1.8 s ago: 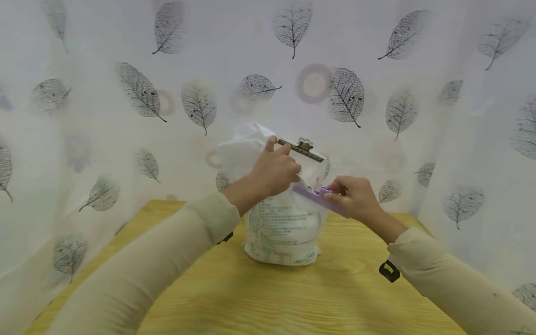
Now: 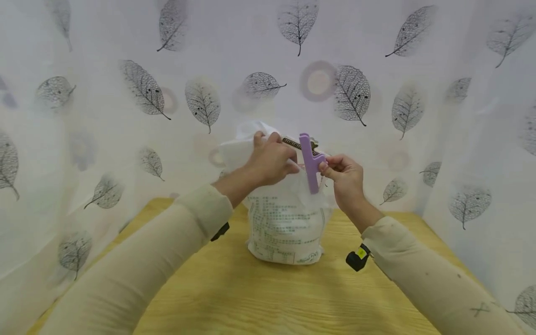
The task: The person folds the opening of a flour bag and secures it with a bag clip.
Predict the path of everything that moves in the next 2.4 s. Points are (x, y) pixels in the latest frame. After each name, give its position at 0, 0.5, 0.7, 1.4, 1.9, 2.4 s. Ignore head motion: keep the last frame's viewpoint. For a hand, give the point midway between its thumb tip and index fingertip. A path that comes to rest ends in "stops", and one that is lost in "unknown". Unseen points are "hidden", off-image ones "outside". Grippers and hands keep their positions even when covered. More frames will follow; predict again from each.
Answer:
purple bag clip: (311, 163) (311, 184) (310, 189) stops
left hand: (298, 167) (296, 161) (297, 161) (255, 145) (246, 201) unknown
right hand: (322, 162) (319, 183) (319, 186) (320, 195) (320, 223) unknown

